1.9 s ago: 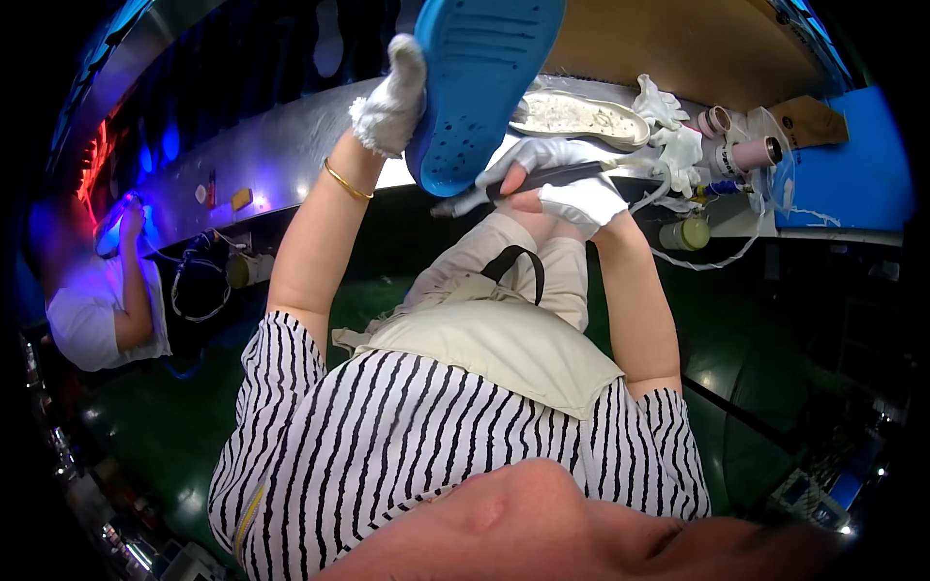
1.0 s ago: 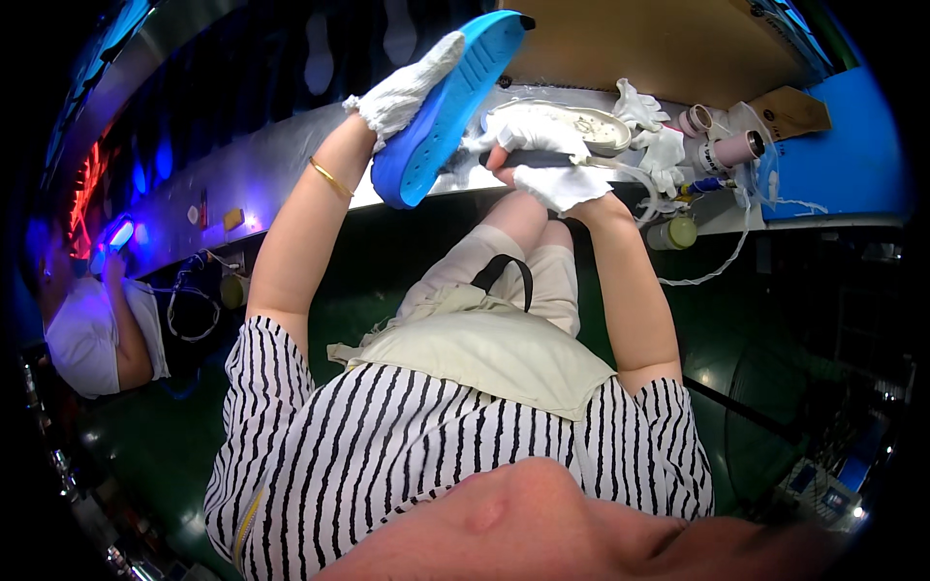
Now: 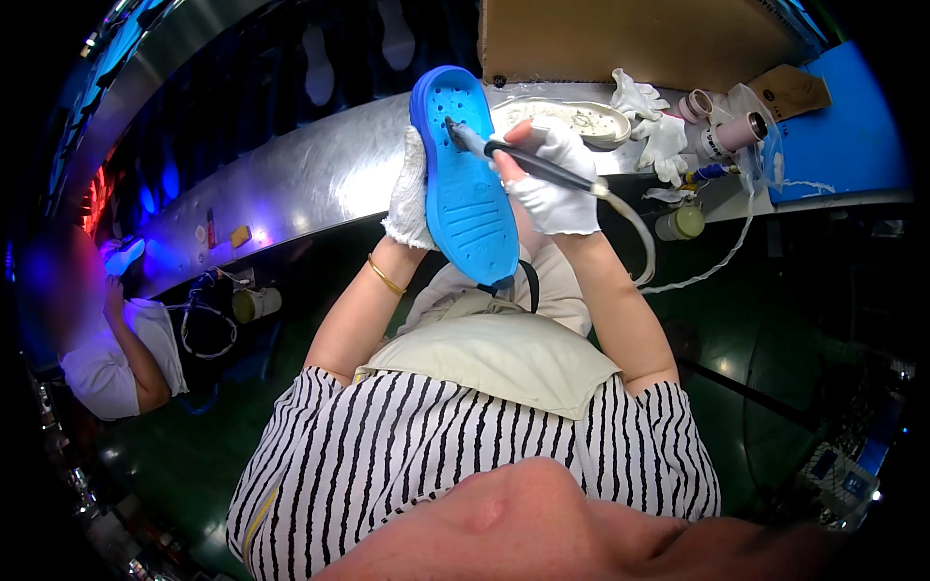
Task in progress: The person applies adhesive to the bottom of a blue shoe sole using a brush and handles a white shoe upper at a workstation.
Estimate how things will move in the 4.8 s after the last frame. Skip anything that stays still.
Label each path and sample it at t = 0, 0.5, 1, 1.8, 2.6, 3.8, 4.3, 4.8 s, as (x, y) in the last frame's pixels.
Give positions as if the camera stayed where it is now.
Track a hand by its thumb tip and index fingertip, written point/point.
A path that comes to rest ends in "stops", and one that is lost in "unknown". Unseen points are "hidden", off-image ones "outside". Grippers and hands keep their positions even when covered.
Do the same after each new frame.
black-handled glue brush with tube: (529, 161) (495, 209) (501, 198) (517, 170) (503, 209) (541, 151) (526, 147) (563, 77)
blue shoe sole: (465, 177) (425, 140) (436, 104) (423, 89) (431, 84) (476, 114) (452, 109) (467, 128)
left hand: (408, 131)/(466, 126) (365, 109)/(427, 94) (369, 123)/(440, 100) (346, 98)/(424, 75) (357, 76)/(428, 68) (421, 75)/(465, 98) (391, 101)/(452, 94) (408, 111)/(479, 108)
right hand: (496, 163)/(506, 140) (462, 207)/(463, 187) (462, 205)/(470, 188) (486, 183)/(488, 168) (476, 222)/(475, 209) (519, 170)/(518, 155) (478, 158)/(486, 142) (527, 73)/(534, 68)

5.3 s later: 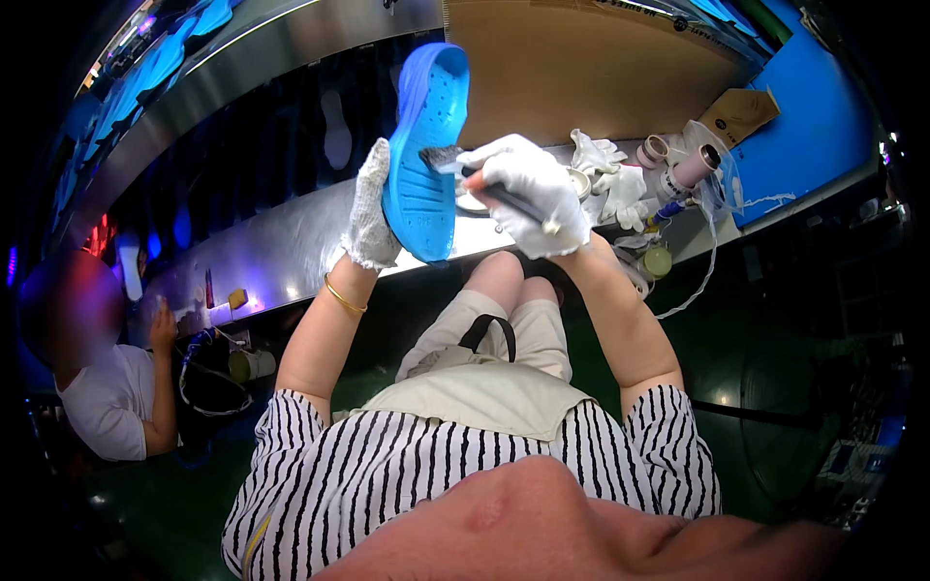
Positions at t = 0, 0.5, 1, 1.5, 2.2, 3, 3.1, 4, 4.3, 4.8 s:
black-handled glue brush with tube: (497, 190) (572, 191) (532, 205) (531, 198) (469, 203) (465, 256) (452, 281) (465, 250) (469, 240) (460, 239)
blue shoe sole: (426, 151) outside outside hidden hidden hidden hidden hidden hidden hidden
blue shoe sole: hidden hidden (222, 6) (251, 114) (419, 259) (417, 252) (415, 255) (362, 185) (347, 164) (419, 163)
left hand: (376, 142)/(432, 138) outside (205, 41)/(204, 32) (97, 111)/(135, 92) (347, 208)/(406, 188) (348, 199)/(416, 191) (349, 202)/(420, 195) (304, 202)/(390, 160) (287, 195)/(383, 136) (384, 145)/(431, 144)
right hand: (491, 194)/(488, 187) (542, 192)/(549, 179) (501, 211)/(508, 195) (504, 199)/(511, 186) (445, 209)/(459, 193) (435, 262)/(441, 251) (435, 275)/(441, 265) (438, 264)/(441, 249) (446, 252)/(445, 237) (446, 255)/(438, 244)

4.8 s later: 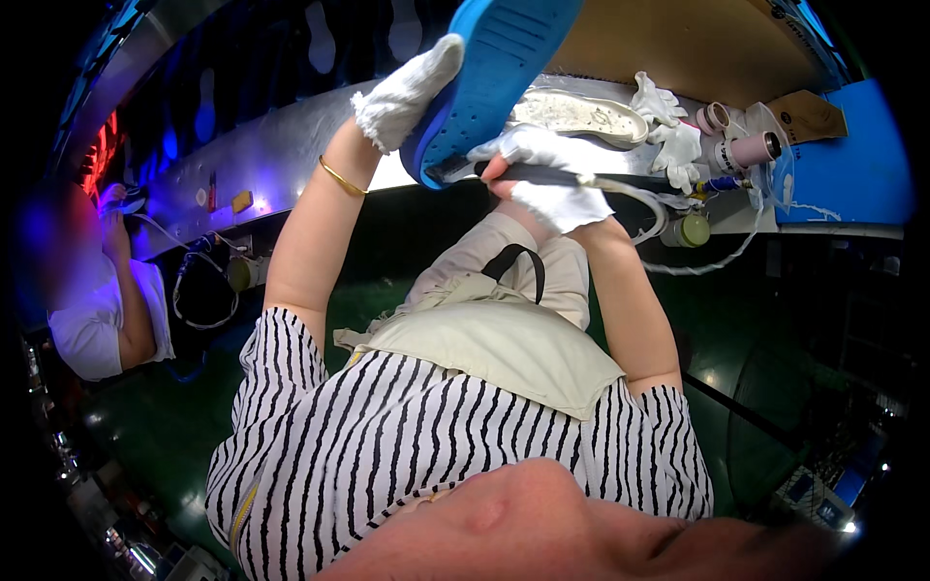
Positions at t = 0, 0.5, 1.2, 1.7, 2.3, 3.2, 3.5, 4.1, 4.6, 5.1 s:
black-handled glue brush with tube: (523, 173) (541, 158) (555, 141) (535, 155) (540, 174) (539, 165) (541, 165) (529, 170) (545, 145) (526, 181)
blue shoe sole: (487, 78) (470, 99) (428, 137) (488, 158) (455, 119) (455, 65) (458, 59) (489, 59) (518, 106) (483, 64)
left hand: (451, 52)/(500, 59) (487, 44)/(488, 63) (395, 83)/(455, 90) (437, 106)/(492, 105) (388, 77)/(465, 70) (376, 71)/(462, 49) (381, 55)/(463, 44) (416, 35)/(472, 52) (488, 52)/(505, 85) (420, 49)/(491, 59)
right hand: (504, 187)/(497, 175) (518, 171)/(513, 159) (527, 134)/(540, 119) (509, 154)/(522, 128) (506, 176)/(514, 145) (505, 176)/(507, 161) (511, 176)/(515, 164) (513, 179)/(510, 170) (520, 167)/(518, 159) (498, 185)/(499, 170)

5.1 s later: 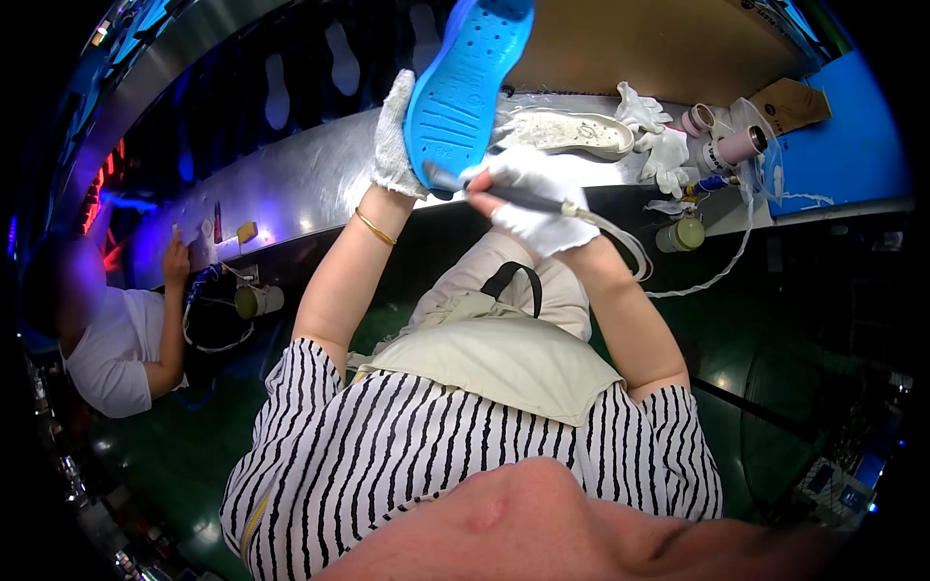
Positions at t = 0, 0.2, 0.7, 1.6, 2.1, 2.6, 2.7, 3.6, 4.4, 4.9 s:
black-handled glue brush with tube: (509, 193) (525, 170) (571, 111) (618, 161) (615, 160) (586, 159) (595, 164) (539, 155) (501, 253) (539, 212)
blue shoe sole: (464, 87) (462, 103) (473, 122) (450, 27) outside hidden hidden hidden hidden hidden
blue shoe sole: hidden hidden hidden hidden hidden outside outside (495, 211) (459, 226) (453, 161)
left hand: (405, 77)/(471, 82) (403, 93)/(464, 93) (423, 112)/(477, 110) outside/(477, 5) outside outside unknown
right hand: (483, 200)/(482, 185) (485, 188)/(483, 171) (524, 109)/(528, 101) (582, 161)/(585, 142) (584, 164)/(593, 145) (556, 161)/(563, 145) (558, 164)/(565, 150) (506, 153)/(521, 140) (480, 253)/(491, 239) (506, 218)/(515, 209)

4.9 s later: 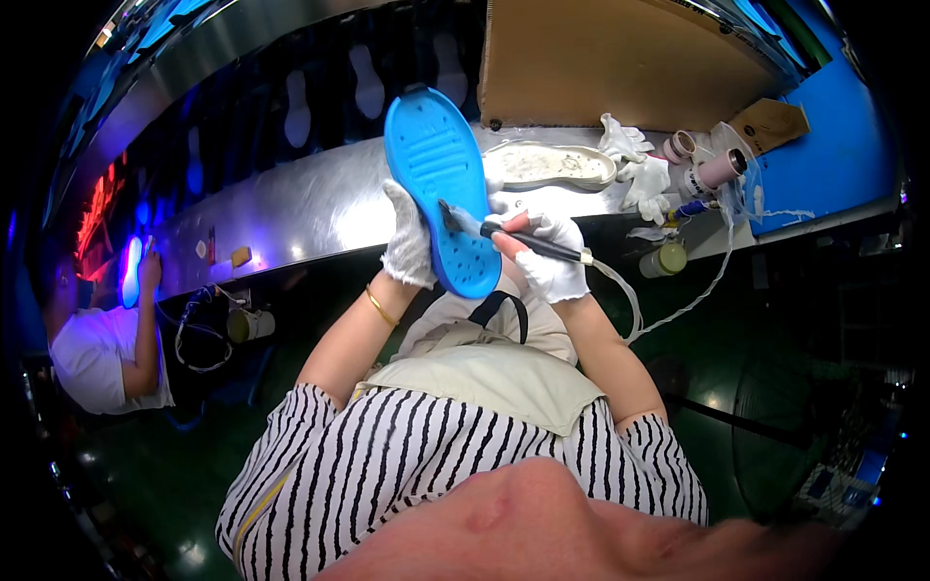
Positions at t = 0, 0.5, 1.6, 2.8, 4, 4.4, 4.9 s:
black-handled glue brush with tube: (523, 240) (502, 235) (506, 216) (510, 203) (501, 234) (519, 212) (524, 219)
blue shoe sole: (443, 192) (386, 139) (446, 154) (463, 200) (437, 118) (446, 115) (454, 112)
left hand: (377, 181)/(469, 164) (309, 165)/(415, 95) (453, 99)/(461, 122) (410, 159)/(467, 154) (365, 135)/(441, 109) (371, 115)/(445, 105) (388, 102)/(454, 106)
right hand: (492, 246)/(500, 237) (475, 242)/(481, 228) (486, 229)/(483, 223) (482, 208)/(492, 182) (478, 232)/(483, 221) (491, 222)/(492, 210) (498, 229)/(500, 219)

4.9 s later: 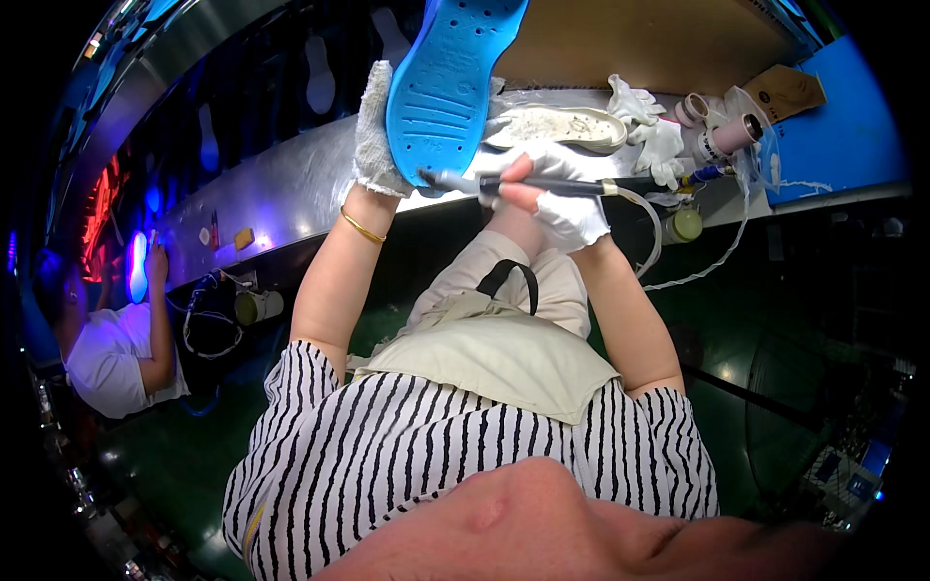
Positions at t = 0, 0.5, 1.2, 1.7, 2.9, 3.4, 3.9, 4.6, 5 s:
black-handled glue brush with tube: (526, 184) (522, 169) (541, 147) (506, 196) (547, 105) (609, 134) (602, 132) (602, 137) (535, 139)
blue shoe sole: (448, 76) (471, 72) (496, 127) (454, 93) (448, 81) outside outside stops
left hand: (375, 71)/(447, 70) (397, 51)/(454, 67) (479, 73)/(493, 103) (399, 86)/(467, 84) (387, 68)/(457, 72) outside outside outside/(170, 12) (185, 9)/(185, 1)
right hand: (499, 196)/(500, 186) (498, 183)/(503, 167) (514, 176)/(511, 167) (473, 198)/(474, 188) (535, 109)/(531, 104) (582, 133)/(588, 126) (573, 133)/(581, 122) (578, 137)/(584, 127) (507, 146)/(512, 131)

